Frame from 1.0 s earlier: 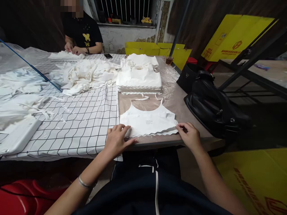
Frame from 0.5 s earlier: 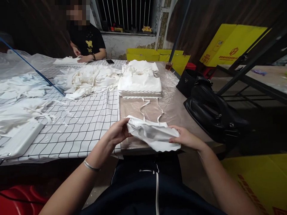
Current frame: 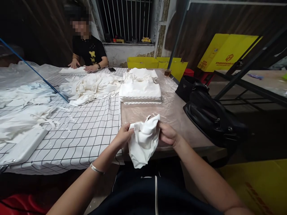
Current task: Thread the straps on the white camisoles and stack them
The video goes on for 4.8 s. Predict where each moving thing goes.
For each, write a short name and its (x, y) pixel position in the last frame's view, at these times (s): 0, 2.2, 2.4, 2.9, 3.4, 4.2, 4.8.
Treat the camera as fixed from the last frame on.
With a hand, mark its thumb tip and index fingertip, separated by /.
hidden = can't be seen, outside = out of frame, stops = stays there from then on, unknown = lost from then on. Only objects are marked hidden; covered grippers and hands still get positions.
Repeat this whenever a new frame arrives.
white camisole: (144, 140) (162, 102) (164, 105) (141, 86) (144, 121) (154, 132) (157, 136)
left hand: (139, 128)/(138, 127) (116, 93)/(110, 97) (114, 98)/(107, 101) unknown
right hand: (151, 120)/(148, 122) (213, 92)/(212, 90) (231, 82)/(228, 86) (191, 79)/(200, 73) (129, 155)/(131, 150) (179, 132)/(184, 135) (140, 147)/(138, 135)

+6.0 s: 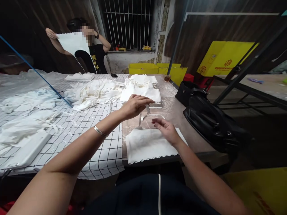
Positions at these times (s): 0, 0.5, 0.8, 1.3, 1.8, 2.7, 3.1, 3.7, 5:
left hand: (145, 105)/(154, 103) (147, 110)/(154, 108) (141, 127)/(139, 125) (145, 138)/(143, 139) (145, 138)/(142, 142) (145, 138)/(141, 143) (145, 138)/(143, 142) (140, 163)/(145, 152) (139, 137)/(137, 136)
right hand: (154, 124)/(151, 121) (146, 119)/(148, 120) (146, 118)/(150, 117) (144, 124)/(147, 125) (140, 134)/(144, 135) (140, 135)/(143, 136) (144, 136)/(147, 136) (135, 112)/(134, 110) (171, 137)/(173, 137)

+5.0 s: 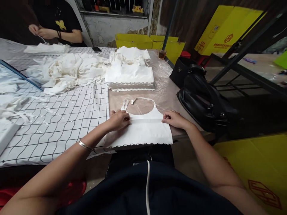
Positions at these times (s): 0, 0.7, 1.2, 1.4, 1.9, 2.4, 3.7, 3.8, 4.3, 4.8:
white camisole: (143, 129) (139, 128) (140, 128) (140, 129) (144, 128) (141, 127) (139, 129) stops
left hand: (130, 122)/(128, 122) (130, 110)/(128, 111) (146, 95)/(146, 93) (153, 96)/(154, 92) (162, 98)/(162, 99) (149, 114)/(146, 108) (153, 122)/(151, 122) (153, 122)/(151, 122) (153, 122)/(150, 124) (159, 141)/(159, 126)
right hand: (162, 121)/(165, 121) (155, 120)/(153, 120) (160, 102)/(155, 107) (160, 100)/(154, 103) (165, 110)/(164, 114) (165, 106)/(166, 106) (154, 115)/(156, 116) (154, 116)/(157, 117) (154, 118)/(156, 119) (154, 103)/(155, 102)

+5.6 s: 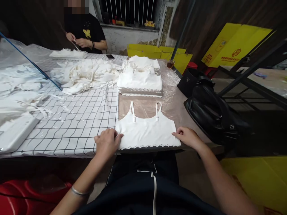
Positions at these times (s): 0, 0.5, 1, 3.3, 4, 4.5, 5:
white camisole: (147, 131) (148, 97) (140, 75) (142, 81) stops
white camisole: hidden hidden hidden (102, 81) (145, 120) (151, 124) (155, 127)
left hand: (119, 135)/(114, 139) (116, 91)/(113, 85) (123, 76)/(121, 73) (97, 23)/(105, 43) (123, 103)/(128, 101) (134, 115)/(132, 112) (138, 129)/(138, 128)
right hand: (173, 135)/(180, 137) (175, 92)/(178, 95) unknown

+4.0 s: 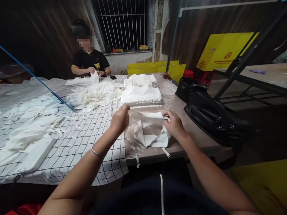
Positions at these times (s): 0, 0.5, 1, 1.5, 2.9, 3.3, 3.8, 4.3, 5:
white camisole: (147, 128) (154, 131) (158, 134) (158, 133) (165, 106) (158, 105) (152, 105) (150, 69) (155, 138)
left hand: (126, 115)/(130, 112) (137, 125)/(136, 122) (142, 138)/(142, 137) (152, 123)/(148, 121) (141, 103)/(138, 103) (129, 102)/(126, 101) (112, 91)/(108, 90) (114, 63)/(115, 68) (129, 156)/(133, 158)
right hand: (166, 121)/(163, 118) (166, 128)/(168, 124) (174, 137)/(173, 132) (160, 124)/(163, 123) (180, 80)/(184, 78) (186, 84)/(187, 84) (195, 98)/(191, 98) (190, 71)/(194, 71) (190, 147)/(188, 149)

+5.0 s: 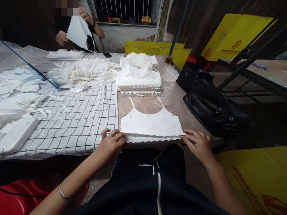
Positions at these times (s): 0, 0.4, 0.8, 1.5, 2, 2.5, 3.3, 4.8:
left hand: (122, 141)/(127, 143) (129, 125)/(129, 124) (133, 100)/(133, 98) (142, 96)/(145, 97) (140, 105)/(143, 106) (147, 123)/(156, 109) (139, 109)/(138, 110) (147, 144)/(147, 129)
right hand: (184, 135)/(182, 137) (175, 126)/(174, 129) (138, 133)/(135, 128) (142, 100)/(135, 102) (144, 112)/(145, 116) (153, 115)/(152, 121) (149, 104)/(151, 104) (138, 103)/(139, 101)

